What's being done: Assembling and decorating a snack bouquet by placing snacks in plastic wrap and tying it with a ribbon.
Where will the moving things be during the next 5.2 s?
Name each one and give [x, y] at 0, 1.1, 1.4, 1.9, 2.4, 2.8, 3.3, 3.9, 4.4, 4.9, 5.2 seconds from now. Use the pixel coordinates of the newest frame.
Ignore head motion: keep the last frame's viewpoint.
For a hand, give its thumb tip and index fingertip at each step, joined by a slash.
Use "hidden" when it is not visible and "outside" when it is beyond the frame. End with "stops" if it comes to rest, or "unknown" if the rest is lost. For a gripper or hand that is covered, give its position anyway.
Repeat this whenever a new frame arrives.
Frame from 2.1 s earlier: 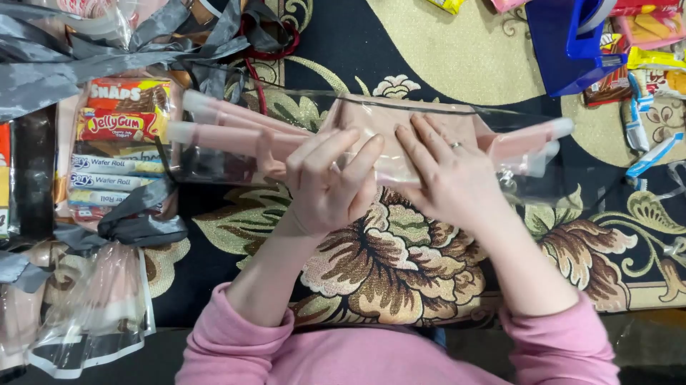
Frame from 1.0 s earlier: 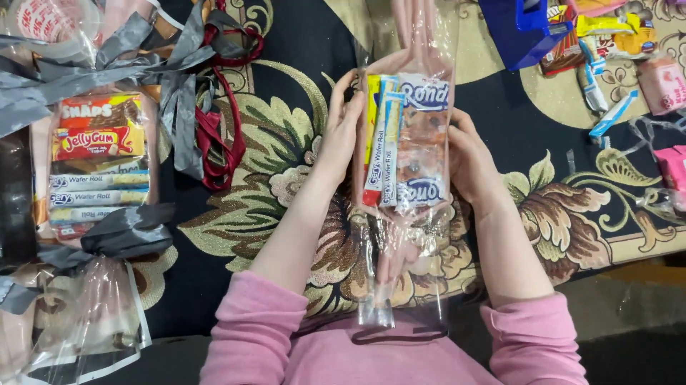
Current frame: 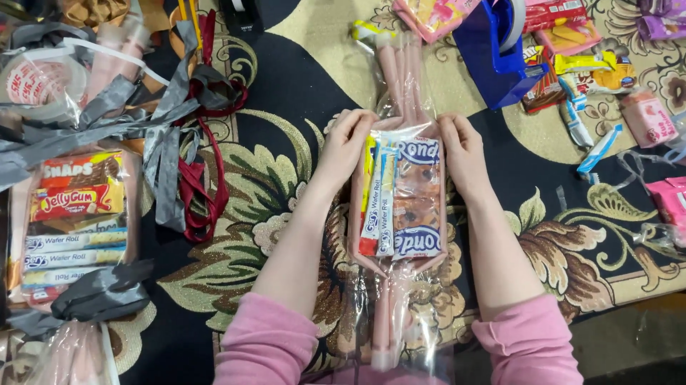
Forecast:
left hand: [369, 118]/[378, 120] [376, 122]/[384, 126] [373, 121]/[377, 127] [378, 125]/[382, 129] [379, 130]/[376, 119] [376, 125]/[381, 122] [371, 125]/[374, 122] [370, 126]/[377, 125] [381, 137]/[376, 121] [377, 129]/[378, 119] [342, 150]/[344, 132]
right hand: [443, 121]/[432, 128] [444, 120]/[432, 143] [442, 122]/[433, 143] [432, 106]/[431, 114] [440, 109]/[443, 109] [438, 121]/[431, 127] [448, 113]/[436, 137] [447, 117]/[430, 127] [447, 115]/[423, 119] [455, 112]/[427, 114] [465, 146]/[443, 133]

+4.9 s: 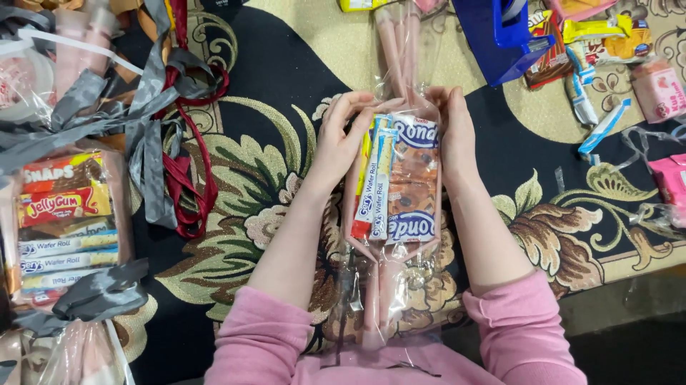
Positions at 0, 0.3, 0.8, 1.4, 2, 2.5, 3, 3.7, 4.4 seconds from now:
pink snack bouquet in clear wrap with Ronde packs: [397, 176] [395, 176] [406, 133] [397, 137] stops
dark red satin ribbon: [188, 195] [188, 195] [188, 195] [205, 195] [299, 197] [337, 236] [354, 208] [321, 192] [326, 185]
dark red satin ribbon: [204, 88] [204, 88] [204, 88] [204, 88] [146, 186] [164, 205] stops
gray satin ribbon: [148, 128] [148, 128] [148, 128] [149, 104] [212, 177] [207, 185] [212, 162] [214, 149] [214, 149]
gray satin ribbon: hidden hidden hidden hidden [105, 209] [94, 198] [88, 212] stops
left hand: [371, 111]/[373, 98] [334, 135]/[336, 114] [360, 129]/[356, 96] [148, 125]/[143, 122] [237, 222]/[253, 220] [47, 200]/[43, 189] [253, 189]/[262, 183] [327, 199]/[311, 224] [323, 189]/[318, 190]
right hand: [456, 90]/[425, 92] [465, 128]/[443, 113] [464, 108]/[444, 81] [473, 121]/[446, 100] [348, 221]/[338, 219] [433, 169]/[427, 159] [352, 203]/[372, 194] [332, 194]/[327, 188] [324, 189]/[331, 195]

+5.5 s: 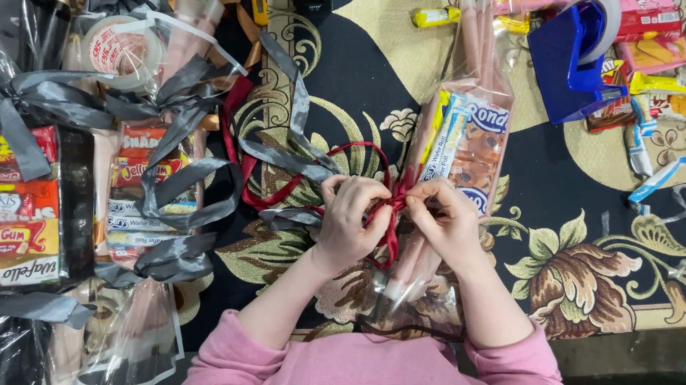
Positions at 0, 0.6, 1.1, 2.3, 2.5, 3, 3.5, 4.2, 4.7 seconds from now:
dark red satin ribbon: [397, 201] [399, 198] [399, 198] [395, 195] [396, 200] [408, 186] [491, 177] [534, 158] [541, 131]
dark red satin ribbon: [249, 187] [249, 187] [249, 187] [249, 187] [249, 187] [249, 187] [230, 160] [213, 137] [242, 159]
gray satin ribbon: [305, 145] [305, 145] [305, 145] [305, 145] [305, 145] [305, 145] [305, 145] [288, 155] [294, 169]
left hand: [395, 202]/[391, 197] [403, 215]/[390, 208] [384, 210]/[385, 215] [384, 203]/[378, 201] [373, 197]/[366, 176] [340, 175]/[345, 177] [284, 155]/[273, 115] [265, 174]/[254, 130] [404, 159]/[394, 144]
right hand: [409, 198]/[409, 197] [414, 196]/[414, 193] [414, 194]/[414, 189] [408, 208]/[415, 170] [402, 201]/[411, 173] [460, 178]/[459, 173] [640, 173]/[669, 156] [651, 194]/[683, 177] [590, 160]/[600, 166]

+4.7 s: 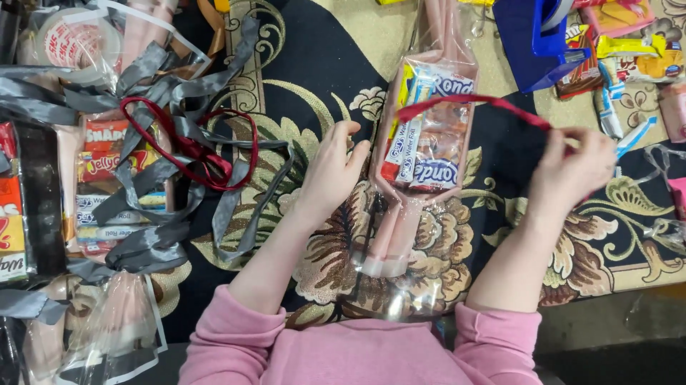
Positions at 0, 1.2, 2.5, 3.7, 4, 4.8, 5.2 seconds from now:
pink snack bouquet in clear wrap with Ronde packs: [427, 128] [439, 121] [427, 125] [424, 128] [425, 123] [423, 129] [422, 128]
dark red satin ribbon: [504, 105] [547, 144] [519, 126] [368, 179] [338, 167] stops
left hand: [366, 142]/[358, 128] [383, 147]/[375, 116] [343, 205]/[344, 193] [333, 171]/[346, 170] [361, 198]/[364, 189] [380, 235]/[385, 217] [384, 252]/[383, 234]
right hand: [555, 132]/[563, 137] [475, 133]/[460, 144] [483, 124]/[469, 147] [472, 200]/[469, 193] [446, 213]/[448, 203] [417, 234]/[416, 229] [416, 250]/[422, 246]

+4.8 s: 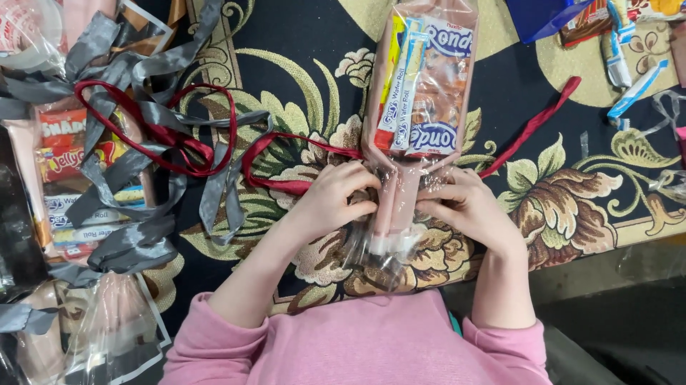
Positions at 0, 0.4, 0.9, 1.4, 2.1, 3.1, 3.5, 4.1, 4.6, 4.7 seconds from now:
dark red satin ribbon: [332, 150] [332, 150] [348, 158] [360, 176] [378, 163] [463, 163] [496, 154] hidden [490, 153] [489, 167]
left hand: [379, 209]/[382, 189] [383, 227]/[381, 207] [342, 171]/[346, 154] [342, 177]/[342, 177] [314, 146]/[310, 148] [375, 163]/[386, 157] [415, 188]/[417, 176] [454, 182]/[455, 183] [453, 171]/[447, 176] [447, 166]/[450, 164]
right hand: [417, 205]/[416, 200] [417, 222]/[423, 217] [447, 206]/[454, 199] [458, 183]/[466, 180] [564, 166]/[567, 158] [500, 149]/[500, 129] [498, 134]/[500, 114] [420, 160]/[415, 144] [468, 163]/[461, 138] [471, 170]/[472, 162]

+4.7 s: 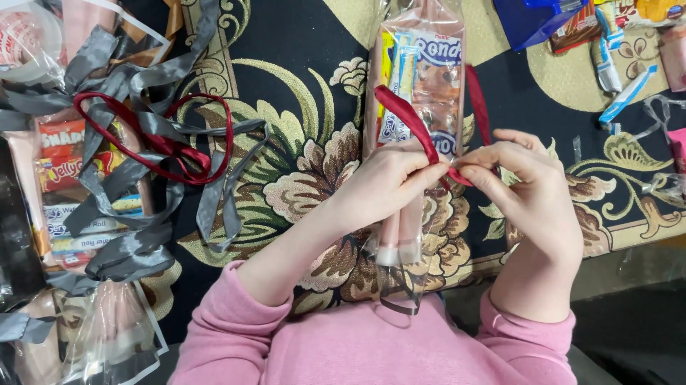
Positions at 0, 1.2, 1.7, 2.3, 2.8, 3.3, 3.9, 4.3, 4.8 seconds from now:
dark red satin ribbon: [445, 169] [429, 180] [413, 186] [412, 196] [427, 201] [420, 189] [433, 189] [441, 187] [420, 186]
left hand: [438, 171]/[441, 169] [402, 181]/[415, 171] [363, 193]/[380, 169] [376, 197]/[380, 193] [407, 218]/[420, 202] [364, 196]/[365, 182] [397, 181]/[409, 164] [436, 155]/[455, 137] [372, 159]/[386, 157]
right hand: [462, 174]/[462, 167] [489, 177]/[489, 168] [473, 185]/[472, 183] [447, 207]/[448, 195] [453, 203]/[455, 191] [514, 172]/[516, 173] [472, 182]/[479, 170] [440, 216]/[452, 207] [479, 186]/[482, 187]

